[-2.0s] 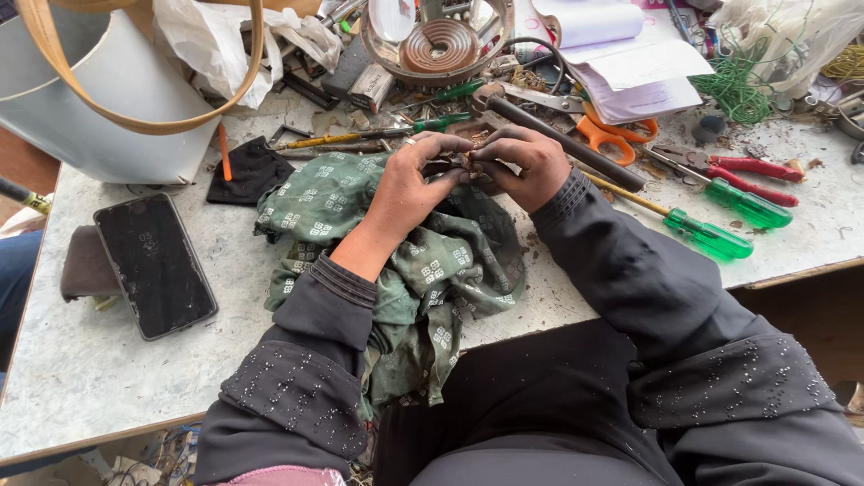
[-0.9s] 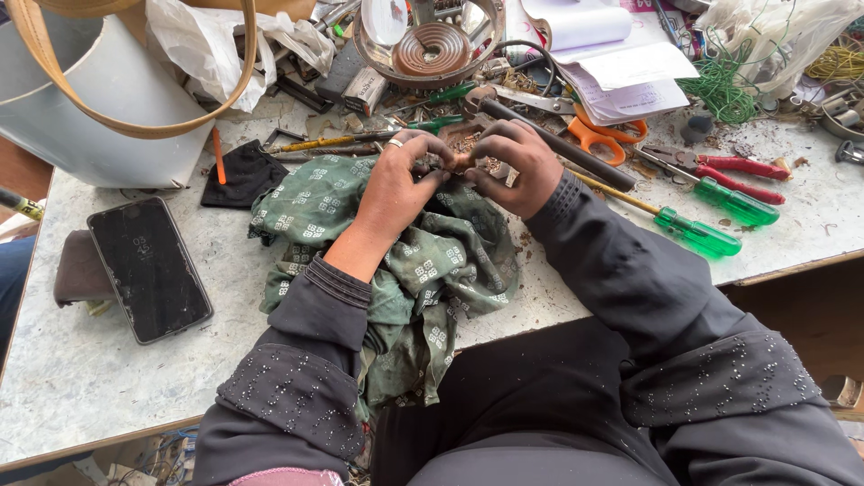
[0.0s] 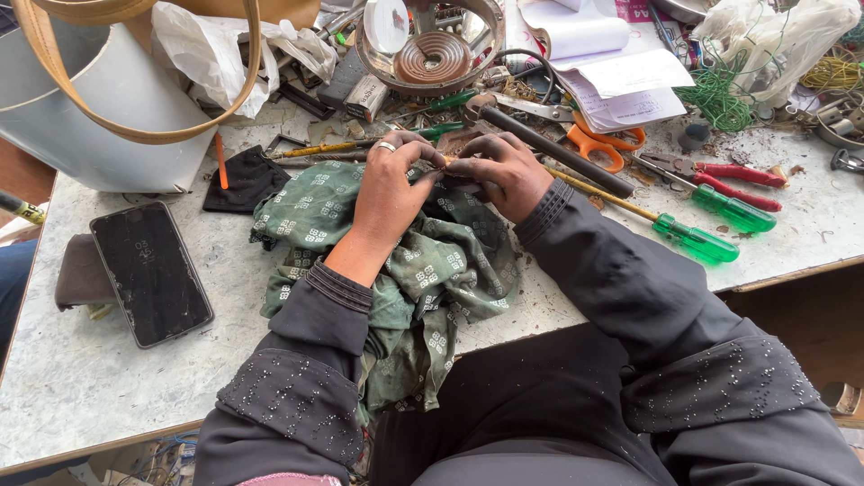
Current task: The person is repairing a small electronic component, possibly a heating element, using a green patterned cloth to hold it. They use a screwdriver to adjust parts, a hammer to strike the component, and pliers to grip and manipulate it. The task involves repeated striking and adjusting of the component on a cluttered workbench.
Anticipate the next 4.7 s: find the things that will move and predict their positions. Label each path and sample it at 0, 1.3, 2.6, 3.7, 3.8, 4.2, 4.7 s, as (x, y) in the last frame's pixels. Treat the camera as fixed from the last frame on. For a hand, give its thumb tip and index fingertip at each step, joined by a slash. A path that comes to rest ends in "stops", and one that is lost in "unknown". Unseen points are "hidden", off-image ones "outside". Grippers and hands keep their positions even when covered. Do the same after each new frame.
left hand: (439, 176)/(436, 163) (443, 164)/(444, 152) (446, 179)/(445, 168) (319, 112)/(315, 90) (299, 118)/(309, 94) (285, 122)/(317, 99) (436, 166)/(415, 117)
right hand: (487, 178)/(449, 163) (476, 178)/(464, 152) (612, 60)/(630, 46) (733, 49)/(687, 33) (749, 48)/(694, 38) (733, 56)/(677, 36) (521, 122)/(543, 65)

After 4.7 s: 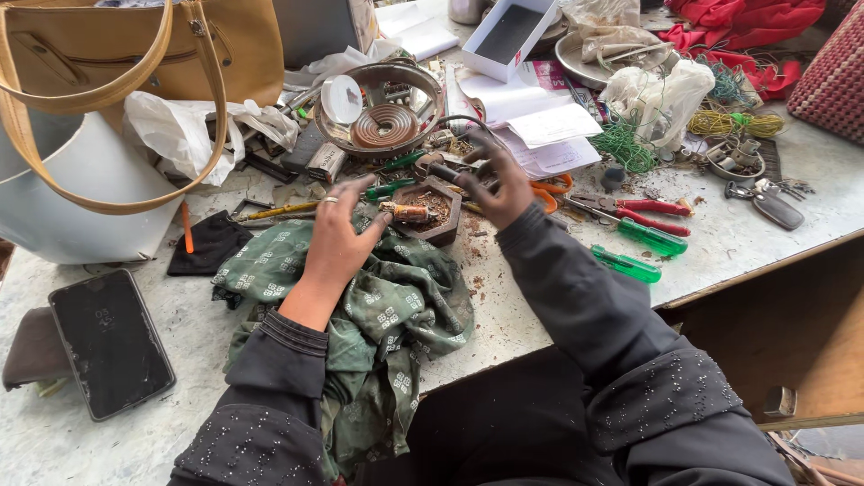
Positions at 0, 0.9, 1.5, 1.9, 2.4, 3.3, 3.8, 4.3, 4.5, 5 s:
left hand: (389, 216)/(369, 176) (394, 219)/(391, 203) (405, 228)/(396, 206) (406, 229)/(399, 207) (402, 225)/(395, 207) (400, 228)/(399, 205) (407, 232)/(400, 210) (408, 234)/(403, 209) stops
right hand: (459, 176)/(472, 131) (444, 210)/(439, 188) (436, 216)/(427, 202) (434, 216)/(428, 205) (437, 206)/(435, 197) (454, 182)/(463, 144) (468, 166)/(481, 129) (453, 179)/(451, 154) (454, 184)/(451, 167) (456, 182)/(456, 165)

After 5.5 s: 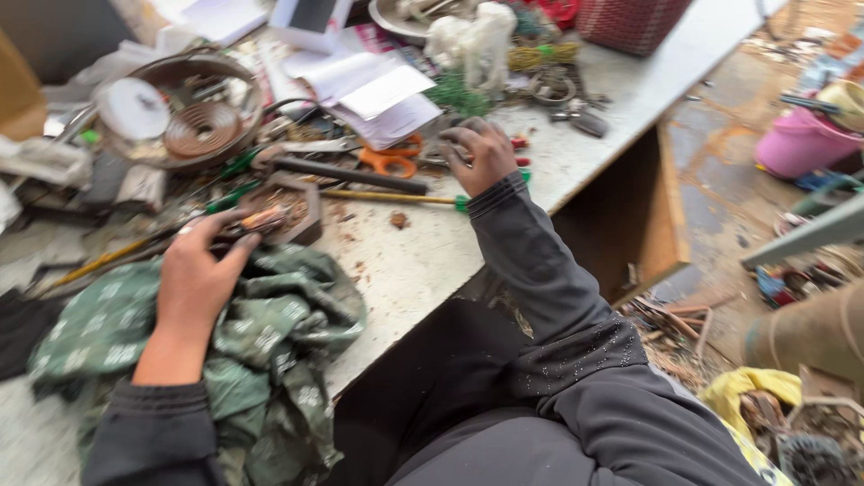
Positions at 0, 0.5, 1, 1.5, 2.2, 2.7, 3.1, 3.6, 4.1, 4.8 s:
red-handled pliers: (479, 155) (479, 155) (480, 152) (474, 110) (302, 187) (257, 173) (291, 168) (291, 159) (297, 155) (292, 164)
right hand: (443, 149)/(446, 136) (499, 148)/(496, 136) (506, 160)/(507, 144) (507, 101)/(515, 90) (341, 157)/(328, 137) (266, 155)/(264, 135) (293, 154)/(292, 138) (298, 133)/(293, 115) (302, 124)/(293, 103) (300, 130)/(292, 113)

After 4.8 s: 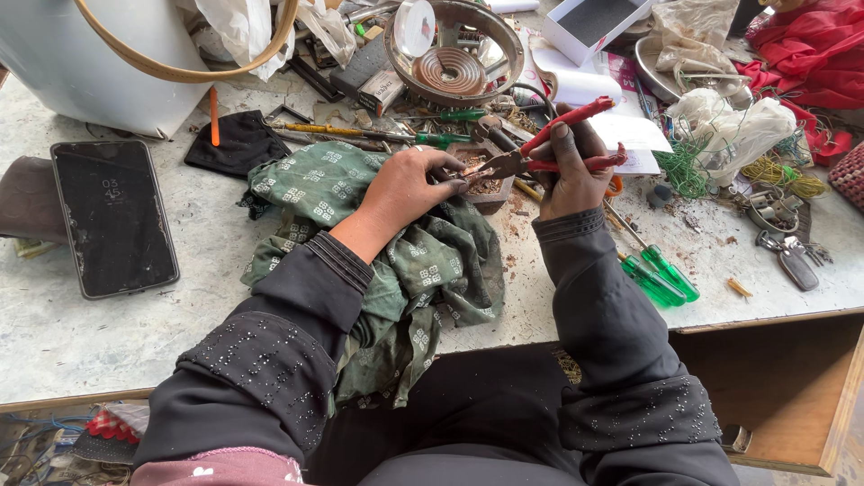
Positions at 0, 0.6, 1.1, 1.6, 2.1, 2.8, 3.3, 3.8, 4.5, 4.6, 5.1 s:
red-handled pliers: (540, 153) (531, 156) (534, 157) (530, 159) (528, 160) (533, 147) (531, 136) (526, 133) (528, 126) (523, 129) (531, 133)
black-handled claw hammer: (502, 140) (502, 140) (502, 140) (502, 140) hidden hidden (551, 193) (552, 188) (549, 168) (559, 172) (703, 136)
left hand: (464, 187)/(461, 168) (465, 185)/(458, 169) (464, 186)/(458, 171) (464, 188)/(458, 170) (497, 161)/(503, 127) (518, 154)/(527, 127) (517, 146)/(524, 123) stops
right hand: (562, 127)/(562, 108) (547, 135)/(553, 116) (546, 139)/(551, 122) (541, 140)/(543, 122) (536, 138)/(538, 118) (517, 185)/(568, 113) (580, 242)/(595, 205) (578, 233)/(582, 204) (573, 191)/(579, 171) (586, 204)/(586, 174) (668, 233)/(707, 179)

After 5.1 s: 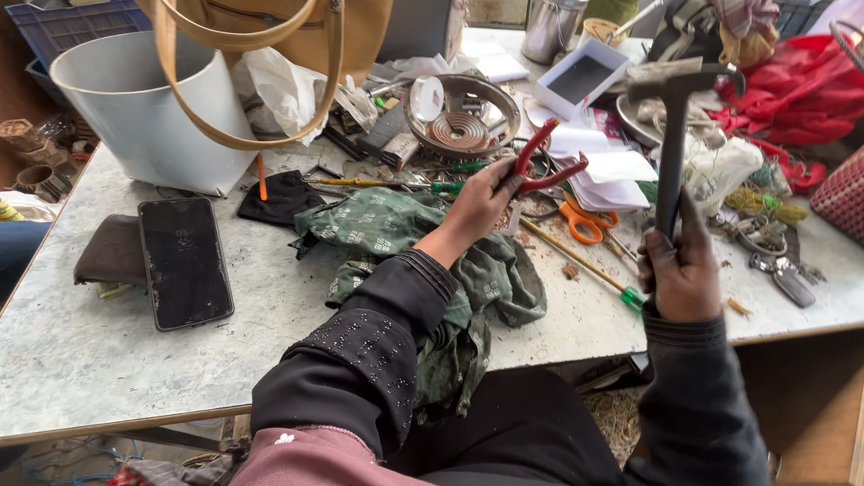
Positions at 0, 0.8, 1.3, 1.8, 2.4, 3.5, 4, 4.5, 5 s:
red-handled pliers: (529, 169) (525, 172) (524, 172) (494, 160) (483, 156) (480, 166) (472, 159) (469, 160) (472, 167)
black-handled claw hammer: (671, 162) (682, 147) (648, 155) (589, 198) (577, 240) (558, 241) (562, 243) (558, 244) (549, 247)
left hand: (518, 180)/(522, 160) (518, 180)/(521, 164) (514, 178)/(518, 161) (491, 166)/(498, 152) (481, 160)/(477, 152) (470, 167)/(472, 161) (461, 157)/(463, 154) stops
right hand: (653, 240)/(678, 194) (675, 234)/(704, 188) (645, 234)/(659, 181) (598, 267)/(610, 224) (584, 292)/(592, 256) (572, 293)/(575, 260) (575, 293)/(578, 259) (571, 295)/(574, 259) (564, 296)/(566, 260)

